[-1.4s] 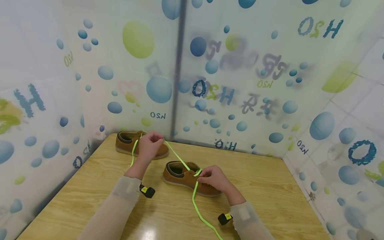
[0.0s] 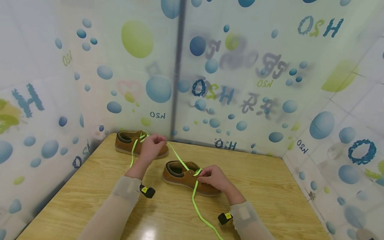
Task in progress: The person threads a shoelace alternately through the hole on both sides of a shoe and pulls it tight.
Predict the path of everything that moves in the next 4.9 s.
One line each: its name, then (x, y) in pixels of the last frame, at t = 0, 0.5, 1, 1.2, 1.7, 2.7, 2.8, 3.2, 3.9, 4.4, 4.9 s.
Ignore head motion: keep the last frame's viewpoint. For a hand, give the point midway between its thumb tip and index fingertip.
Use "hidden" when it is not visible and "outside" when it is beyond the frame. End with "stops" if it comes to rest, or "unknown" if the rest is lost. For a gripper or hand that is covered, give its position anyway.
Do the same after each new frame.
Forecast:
neon green shoelace: (196, 174) (197, 174) (196, 175) (196, 179) (198, 181) (207, 177) (207, 177) (208, 175) (213, 170) (210, 180) (204, 181)
left hand: (162, 141) (160, 149) (180, 156) (186, 168) (187, 175) (186, 175) (186, 175) (186, 175) (187, 174) (189, 161) (190, 164)
right hand: (194, 180) (196, 180) (201, 183) (199, 188) (198, 188) (214, 177) (216, 176) (229, 165) (244, 149) (235, 149) (211, 161)

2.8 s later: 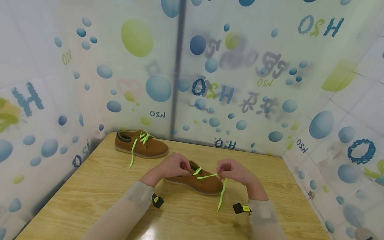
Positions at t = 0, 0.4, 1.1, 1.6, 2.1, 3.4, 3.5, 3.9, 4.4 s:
neon green shoelace: (207, 176) (208, 175) (213, 169) (210, 179) (204, 181) (199, 176) (198, 175) stops
left hand: (186, 174) (186, 174) (186, 174) (189, 161) (190, 163) (190, 164) stops
right hand: (215, 175) (229, 165) (243, 148) (235, 149) (211, 160) (197, 173) stops

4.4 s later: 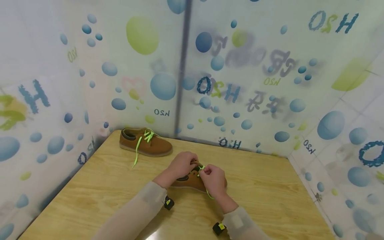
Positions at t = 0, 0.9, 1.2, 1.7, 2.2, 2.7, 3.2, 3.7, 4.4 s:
left hand: (195, 166) (195, 165) (195, 165) (193, 163) (196, 166) (194, 162) (195, 163) (195, 159) (194, 156)

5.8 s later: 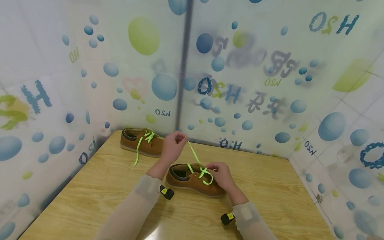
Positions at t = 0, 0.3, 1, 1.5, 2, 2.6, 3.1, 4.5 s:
left hand: (183, 139) (178, 133) (171, 127) (168, 126) (165, 124) (164, 122) (168, 126) (176, 131)

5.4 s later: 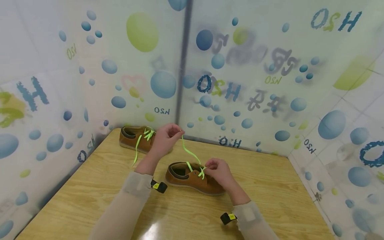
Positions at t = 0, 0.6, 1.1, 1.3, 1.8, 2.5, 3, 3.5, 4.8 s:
neon green shoelace: (201, 168) (201, 169) (202, 174) (204, 172) (209, 167) (207, 173) (207, 177) (207, 181) (205, 182)
left hand: (180, 133) (186, 138) (196, 163) (195, 167) (194, 167) (196, 168) stops
right hand: (201, 170) (200, 170) (201, 170) (203, 168) (214, 159) (205, 165) (206, 163) (208, 162) (204, 167)

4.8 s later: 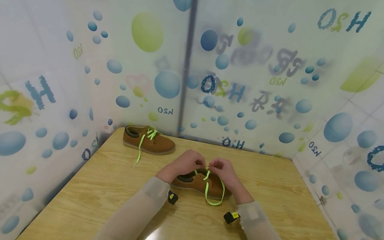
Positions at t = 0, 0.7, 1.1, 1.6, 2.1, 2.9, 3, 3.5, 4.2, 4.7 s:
neon green shoelace: (208, 183) (207, 183) (207, 183) (207, 182) (207, 182) (209, 180) (209, 180) (209, 178) (208, 173) (207, 171)
left hand: (201, 168) (198, 167) (197, 169) (203, 170) (201, 169) (202, 168) (202, 168) (199, 162) (192, 150) (184, 138)

